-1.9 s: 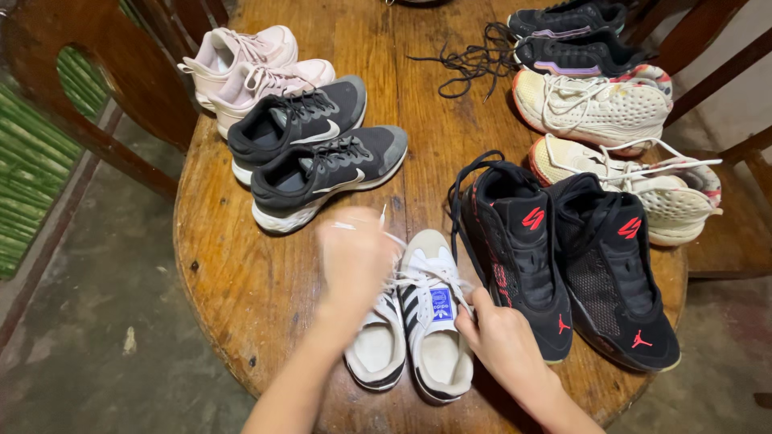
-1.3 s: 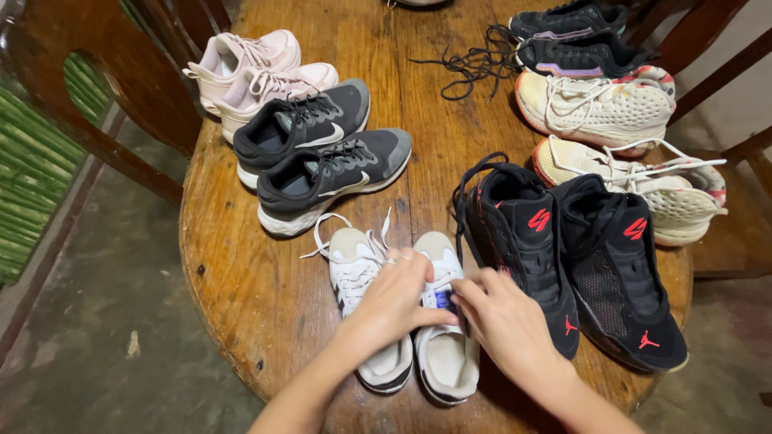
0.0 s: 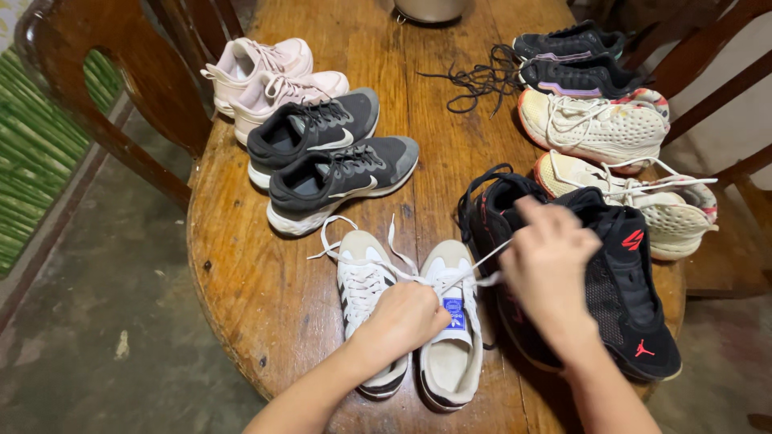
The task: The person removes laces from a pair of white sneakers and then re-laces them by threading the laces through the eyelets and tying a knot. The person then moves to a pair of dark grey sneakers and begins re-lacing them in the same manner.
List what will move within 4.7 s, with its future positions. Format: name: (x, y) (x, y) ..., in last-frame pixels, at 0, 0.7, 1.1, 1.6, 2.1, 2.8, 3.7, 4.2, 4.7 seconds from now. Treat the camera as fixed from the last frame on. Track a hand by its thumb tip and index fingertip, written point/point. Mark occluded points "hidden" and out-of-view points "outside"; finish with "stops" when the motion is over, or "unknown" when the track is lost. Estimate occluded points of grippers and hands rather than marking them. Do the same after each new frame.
white shoelace: (464, 272) (474, 260) (568, 243) (526, 267) (513, 274) (513, 292) (467, 285) (336, 244) (314, 224)
left hand: (440, 310)/(425, 317) (439, 308)/(424, 315) (454, 304)/(431, 310) (452, 299)/(450, 290) (452, 293)/(439, 281) (449, 284)/(445, 281) (407, 253)/(408, 248) (278, 202)/(269, 206) (460, 315)/(434, 225)
right hand: (507, 252)/(513, 244) (521, 248)/(522, 251) (637, 221)/(646, 223) (455, 330)/(467, 291) (466, 319)/(478, 295) (466, 320)/(477, 302) (468, 319)/(476, 302) (468, 317)/(477, 302) (462, 300)/(464, 290)

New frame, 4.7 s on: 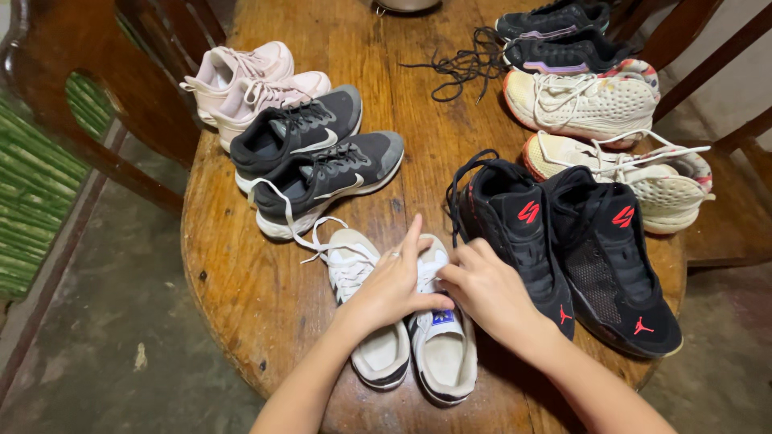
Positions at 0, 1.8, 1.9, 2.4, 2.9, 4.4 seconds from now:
white shoelace: (296, 229) hidden (643, 237) (595, 262) (594, 255) (415, 245)
left hand: (448, 309)/(417, 220) (470, 258)/(457, 194) (506, 235)/(477, 143) (562, 179)/(576, 184) (626, 206)/(610, 162) (379, 252)/(377, 237)

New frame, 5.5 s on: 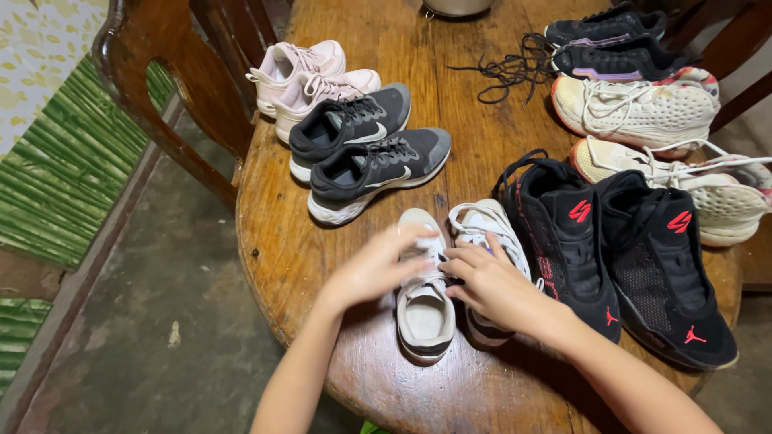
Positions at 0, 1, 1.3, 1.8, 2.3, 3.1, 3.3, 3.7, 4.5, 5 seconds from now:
white shoelace: (425, 268) (424, 271) (425, 269) (448, 274) (422, 268) (439, 282) (440, 278) (440, 273) (420, 281) (420, 276)
left hand: (430, 271)/(434, 235) (424, 282)/(428, 274) (425, 288)/(436, 269) (424, 296)/(429, 288) (398, 274)/(401, 271) (435, 292)/(426, 280) (431, 283)/(428, 279) (436, 286)/(421, 284) (422, 278)/(422, 273) (431, 252)/(437, 264)
right hand: (452, 293)/(448, 270) (443, 279)/(447, 266) (443, 290)/(452, 281) (496, 241)/(490, 249) (443, 294)/(442, 268) (443, 302)/(450, 279) (449, 294)/(449, 274) (450, 291)/(446, 261) (449, 295)/(451, 276) (461, 288)/(460, 266)

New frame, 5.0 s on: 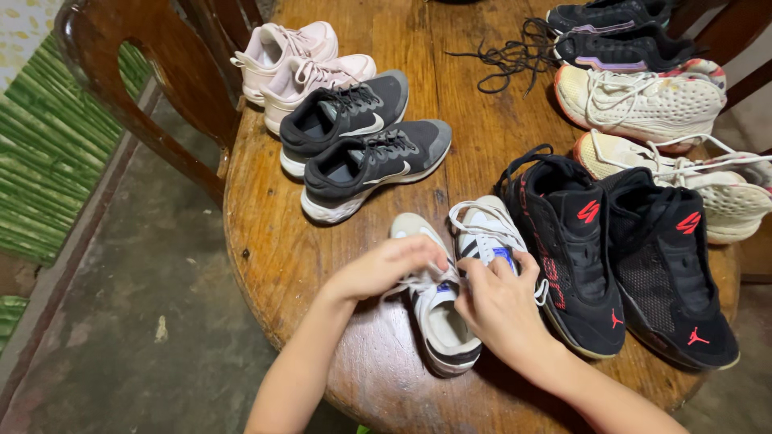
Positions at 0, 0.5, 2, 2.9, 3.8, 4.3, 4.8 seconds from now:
white shoelace: (420, 280) (393, 256) (453, 272) (437, 274) (434, 270) (447, 272) (452, 274)
left hand: (432, 255)/(437, 266) (374, 199)/(374, 193) (430, 318)/(441, 223) (428, 316)/(443, 229) (425, 272)/(417, 265) (452, 295)/(435, 273) (444, 285)/(439, 274)
right hand: (462, 291)/(462, 268) (452, 303)/(449, 278) (520, 248)/(528, 238) (488, 267)/(495, 254) (461, 298)/(470, 295) (456, 297)/(466, 298) (457, 296)/(468, 303)

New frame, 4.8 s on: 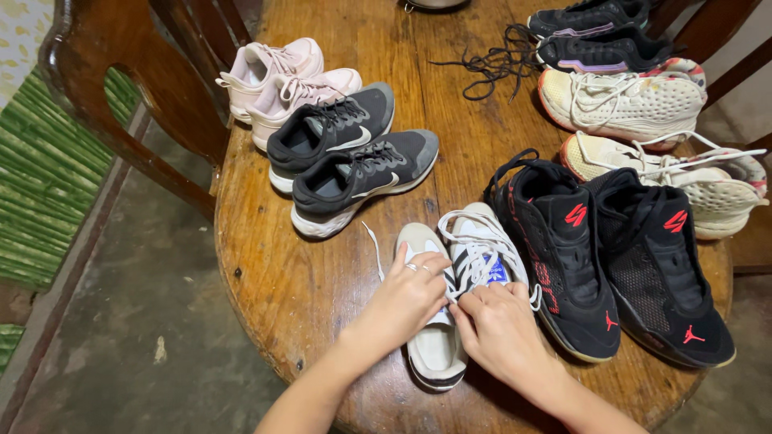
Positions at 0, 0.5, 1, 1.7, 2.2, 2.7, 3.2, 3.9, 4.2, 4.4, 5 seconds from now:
white shoelace: (448, 287) (432, 283) (416, 282) (408, 282) (417, 289) (409, 292) (440, 283) (414, 291) (433, 289) stops
left hand: (440, 299)/(435, 287) (426, 278)/(422, 260) (404, 259)/(401, 254) (427, 343)/(426, 264) (421, 342)/(431, 269) (424, 341)/(425, 270) (423, 341)/(427, 269) (426, 342)/(425, 268) (427, 346)/(426, 271) (426, 346)/(425, 272) (430, 330)/(428, 271)
right hand: (454, 310)/(465, 316) (455, 309)/(466, 317) (456, 310)/(468, 318) (432, 314)/(427, 295) (439, 302)/(459, 295) (429, 318)/(432, 302) (506, 255)/(514, 242) (431, 330)/(442, 314) (457, 322)/(466, 317) (470, 321)/(480, 312) (491, 306)/(495, 293)

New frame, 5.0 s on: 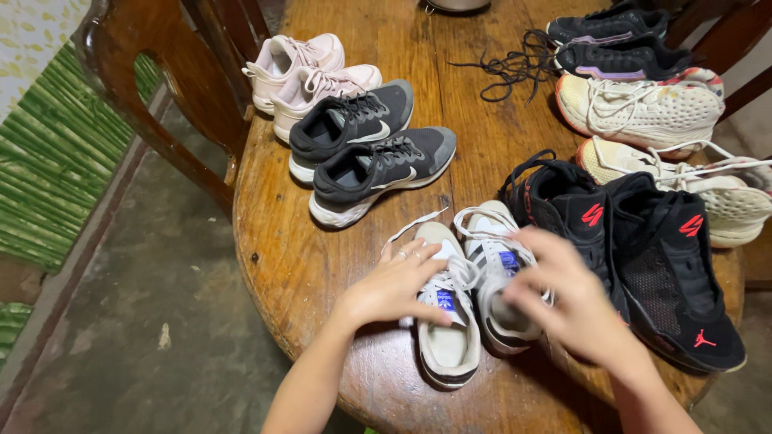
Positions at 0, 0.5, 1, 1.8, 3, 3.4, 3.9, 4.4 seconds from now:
white shoelace: (456, 274) (457, 273) (436, 267) (416, 253) (420, 273) (411, 251) (437, 272) (453, 270)
left hand: (445, 319)/(444, 262) (450, 295)/(446, 284) (415, 248)/(419, 240) (387, 224)/(385, 220) (417, 248)/(412, 217) (448, 330)/(445, 228) stops
right hand: (509, 295)/(514, 283) (457, 319)/(471, 298) (464, 304)/(473, 284) (470, 307)/(478, 285) (452, 311)/(465, 295) (439, 304)/(436, 287) (462, 289)/(462, 274) (506, 257)/(512, 252)

